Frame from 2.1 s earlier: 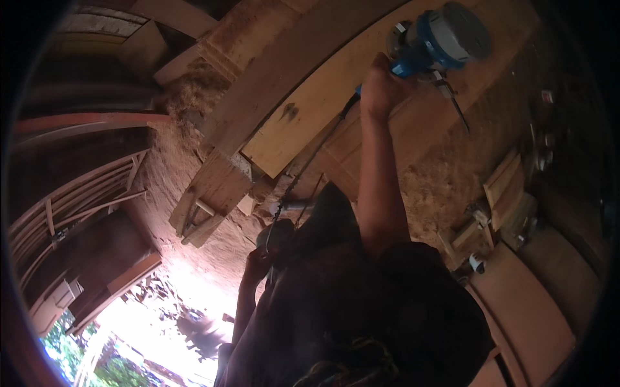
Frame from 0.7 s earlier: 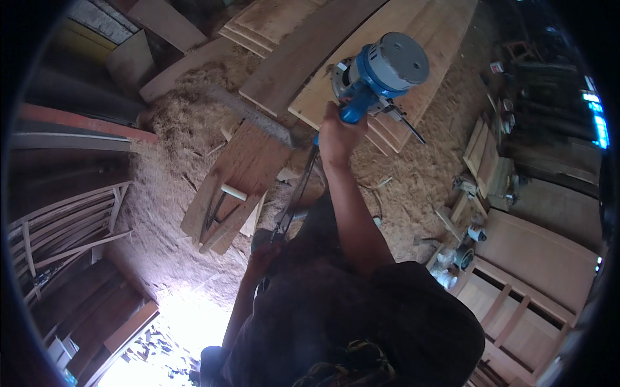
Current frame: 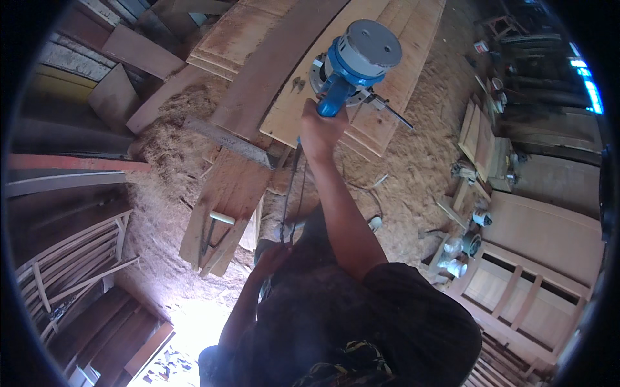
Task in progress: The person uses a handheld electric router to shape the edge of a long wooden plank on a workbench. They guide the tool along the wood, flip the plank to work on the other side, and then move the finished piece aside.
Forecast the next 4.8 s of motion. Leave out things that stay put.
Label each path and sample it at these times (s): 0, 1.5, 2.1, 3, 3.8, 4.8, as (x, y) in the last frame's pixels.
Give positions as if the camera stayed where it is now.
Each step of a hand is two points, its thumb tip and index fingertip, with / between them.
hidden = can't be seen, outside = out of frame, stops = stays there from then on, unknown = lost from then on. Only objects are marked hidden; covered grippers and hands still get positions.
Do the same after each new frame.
blue and silver electric router: (354, 64) (370, 32) (376, 22) (388, 3) outside outside
black power cord: (291, 189) (307, 153) (312, 142) (330, 106) (345, 75) (388, 50)
left hand: (289, 251)/(289, 246) (394, 121)/(395, 128) (405, 138)/(401, 132) (417, 113)/(412, 110) (410, 91)/(404, 95) (352, 48)/(334, 19)
right hand: (312, 100)/(321, 94) (332, 60)/(340, 57) (342, 46)/(350, 44) (357, 22)/(365, 18) (367, 5)/(373, 3) outside

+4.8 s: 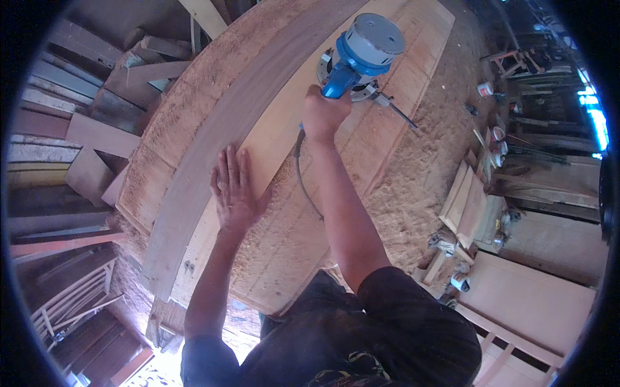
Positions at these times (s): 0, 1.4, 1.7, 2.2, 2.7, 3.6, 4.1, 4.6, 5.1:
blue and silver electric router: (360, 58) (385, 24) (390, 20) (398, 13) (406, 4) outside outside outside outside
black power cord: (308, 195) (341, 154) (351, 151) (362, 132) (374, 111) (393, 89) (401, 74) (411, 62) (418, 55)
left hand: (269, 185)/(242, 150) (259, 194)/(234, 159) (261, 196)/(233, 163) (253, 205)/(231, 167) (251, 208)/(227, 174) (253, 219)/(224, 188) (247, 231)/(222, 194) (240, 242)/(218, 202) (248, 234)/(215, 209)
right hand: (316, 89)/(325, 82) (350, 44)/(357, 42) (357, 38)/(364, 36) (369, 29)/(373, 28) (377, 18)/(380, 17) (390, 4)/(394, 4) outside outside outside

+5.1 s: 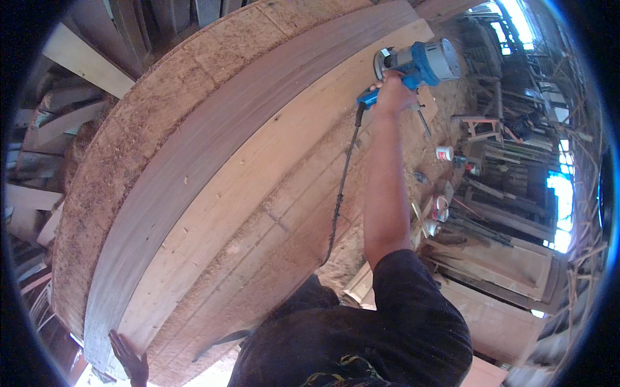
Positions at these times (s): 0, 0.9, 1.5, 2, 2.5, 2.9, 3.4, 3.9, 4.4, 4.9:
blue and silver electric router: (418, 66) (434, 49) (440, 43) (443, 39) (440, 42) (456, 82) (425, 215) (363, 278) (357, 239) (348, 207)
black power cord: (340, 196) (382, 147) (395, 131) (402, 124) (405, 132) (446, 155) (391, 256) (338, 305) (321, 229) (317, 231)
left hand: (143, 349)/(117, 333) (136, 348)/(114, 336) (136, 347)/(109, 337) (135, 342)/(107, 332) (231, 186)/(205, 149) (284, 155)/(265, 112) (283, 145)/(266, 103) (250, 144)/(239, 100) (211, 137)/(195, 91) (202, 154)/(189, 103)
right hand: (387, 71)/(389, 71) (409, 51)/(411, 53) (417, 43)/(417, 45) (423, 39)/(422, 40) (424, 47)/(426, 47) (458, 92)/(460, 95) (425, 217)/(425, 221) (359, 277)/(360, 280) (350, 241)/(350, 243) (349, 207)/(345, 206)

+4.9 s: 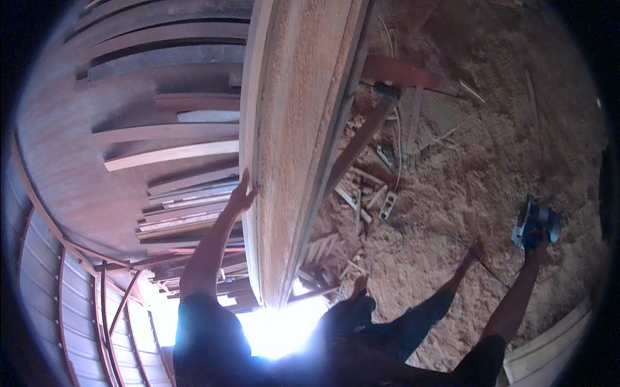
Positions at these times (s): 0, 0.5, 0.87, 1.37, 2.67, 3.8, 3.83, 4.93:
blue and silver electric router: (535, 227) (534, 237) (535, 241) (528, 241) stops
long pale yellow wooden plank: (252, 145) (252, 145) (252, 145) (252, 145) (252, 145) (295, 195) (295, 195) (273, 225)
long grey-brown wooden plank: (241, 149) (241, 149) (241, 149) (241, 149) (241, 149) (241, 149) (241, 149) (247, 199)
black power cord: (480, 261) (465, 250) (474, 257) (474, 257) hidden hidden hidden hidden
left hand: (259, 189)/(244, 167) (258, 194)/(242, 174) (258, 189)/(244, 168) (268, 185)/(251, 164) (283, 223)/(261, 212) (280, 215)/(267, 203) (280, 214)/(269, 203) (273, 209)/(268, 202)
right hand: (542, 228)/(539, 226) (533, 254)/(526, 259) (528, 261)/(530, 262) (518, 271)/(519, 268) (373, 66)/(388, 67) outside outside (252, 134)/(248, 116)

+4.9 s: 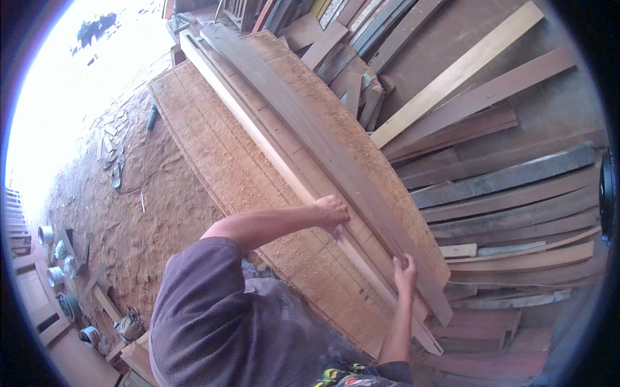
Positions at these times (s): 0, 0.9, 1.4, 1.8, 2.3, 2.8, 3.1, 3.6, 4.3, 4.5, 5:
long pale yellow wooden plank: (315, 205) (302, 210) (303, 212) (308, 214) (293, 235) (357, 194) (380, 229) (370, 221) (328, 177) (324, 177) (377, 238)
long grey-brown wooden plank: (354, 184) (334, 187) (321, 186) (323, 191) (330, 209) (330, 209) (330, 209) (330, 209) (308, 207) (303, 214) (303, 214)
left hand: (334, 241)/(339, 221) (325, 253)/(327, 233) (325, 251)/(331, 231) (326, 249)/(328, 233) (315, 267)/(315, 248) (366, 227)/(363, 205) (356, 213)/(355, 191) (352, 190)/(349, 176) (308, 187)/(299, 156) (288, 170)/(257, 150) (275, 155)/(254, 134)
right hand: (394, 258)/(405, 253) (364, 229)/(375, 219) (353, 238)/(362, 230) (360, 282)/(374, 273) (353, 306)/(368, 296) (402, 272)/(418, 261) (388, 248)/(399, 238) (387, 229)/(394, 231) (386, 243)/(392, 242) (396, 249)/(398, 255) (384, 245)/(383, 243)

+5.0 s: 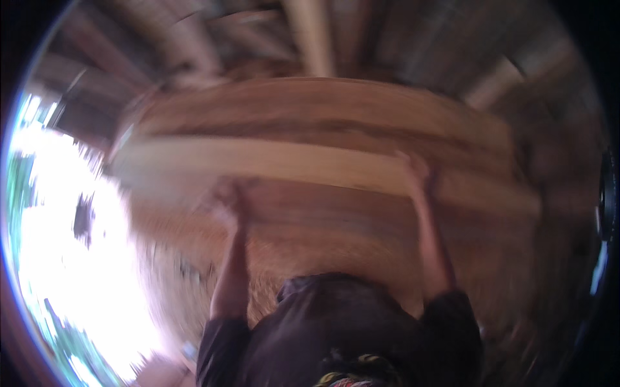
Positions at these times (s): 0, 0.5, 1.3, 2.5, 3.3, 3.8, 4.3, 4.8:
blue and silver electric router: (372, 302) (372, 302) (372, 302) (376, 305) (326, 344) (211, 331) (181, 211) (195, 127)
black power cord: hidden hidden (332, 280) (332, 280) hidden hidden (345, 228) (315, 253)
left hand: (237, 182)/(211, 183) (254, 177)/(225, 160) (334, 208)/(339, 182) (314, 241)/(328, 218) (346, 275)/(352, 252) (267, 329)/(274, 304) (225, 278)/(226, 274) (136, 239)/(135, 231)
right hand: (404, 158)/(403, 154) (435, 228)/(439, 229) (293, 328)/(295, 326) (367, 305)/(363, 302) (315, 341)/(322, 336) (233, 362)/(242, 349) (186, 333)/(183, 314) (196, 184)/(199, 171)

